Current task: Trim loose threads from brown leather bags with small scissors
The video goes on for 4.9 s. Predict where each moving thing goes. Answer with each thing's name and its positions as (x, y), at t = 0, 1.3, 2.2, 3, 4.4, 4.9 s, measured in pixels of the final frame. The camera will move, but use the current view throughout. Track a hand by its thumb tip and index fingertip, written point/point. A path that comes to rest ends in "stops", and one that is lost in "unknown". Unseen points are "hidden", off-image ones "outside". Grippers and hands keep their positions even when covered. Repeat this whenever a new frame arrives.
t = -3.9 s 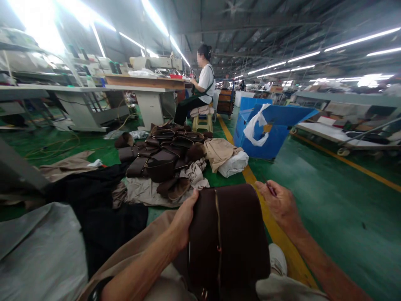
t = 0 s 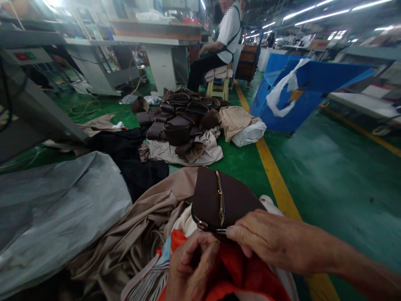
brown leather bag with zipper: (226, 203) (228, 199) (226, 199) (220, 200) (219, 196) (238, 172)
small thread scissors: (224, 232) (223, 226) (221, 226) (215, 226) (213, 221) (275, 190)
left hand: (214, 247)/(215, 254) (216, 240)/(216, 249) (214, 237)/(214, 250) (208, 238)/(210, 251) (181, 170)/(189, 174) (216, 165)/(221, 151)
right hand: (242, 245)/(240, 253) (238, 238)/(235, 244) (231, 231)/(235, 251) (221, 228)/(231, 251) (218, 217)/(225, 249) unknown

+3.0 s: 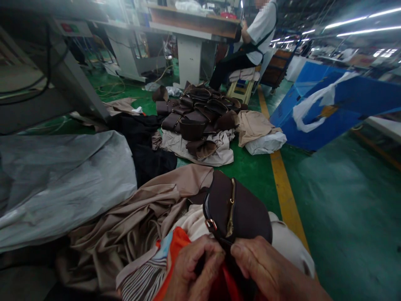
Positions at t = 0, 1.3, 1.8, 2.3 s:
brown leather bag with zipper: (237, 213) (237, 209) (266, 187) (286, 174)
small thread scissors: (228, 243) (229, 238) (316, 222) outside
left hand: (219, 255)/(218, 270) (198, 169)/(202, 173) (244, 174)/(248, 158) (254, 162)/(258, 157)
right hand: (237, 248)/(244, 280) (241, 239)/(237, 276) unknown

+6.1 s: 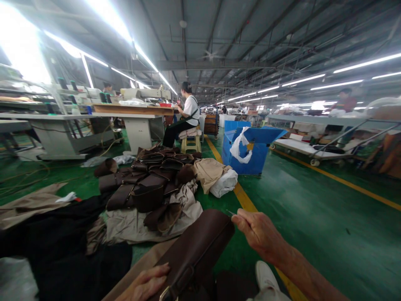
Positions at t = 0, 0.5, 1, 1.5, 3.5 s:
brown leather bag with zipper: hidden (212, 254) (221, 253) (237, 280) outside
brown leather bag with tan lining: (163, 217) (163, 217) (163, 217) (163, 217) (186, 211)
small thread scissors: (233, 215) (235, 227) (221, 235) (198, 251) (234, 207)
right hand: (233, 215)/(243, 230) (230, 232)/(236, 242) unknown

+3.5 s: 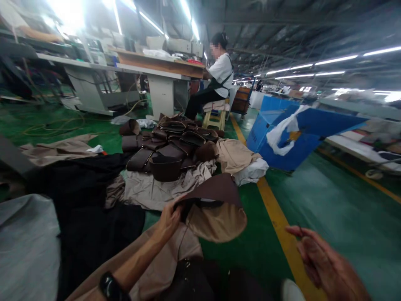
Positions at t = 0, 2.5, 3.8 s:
brown leather bag with tan lining: (212, 207) outside (247, 263)
small thread scissors: (301, 233) hidden outside
left hand: (184, 202)/(189, 194) outside (226, 300)/outside
right hand: (300, 236)/(285, 232) (364, 276)/(341, 282) outside

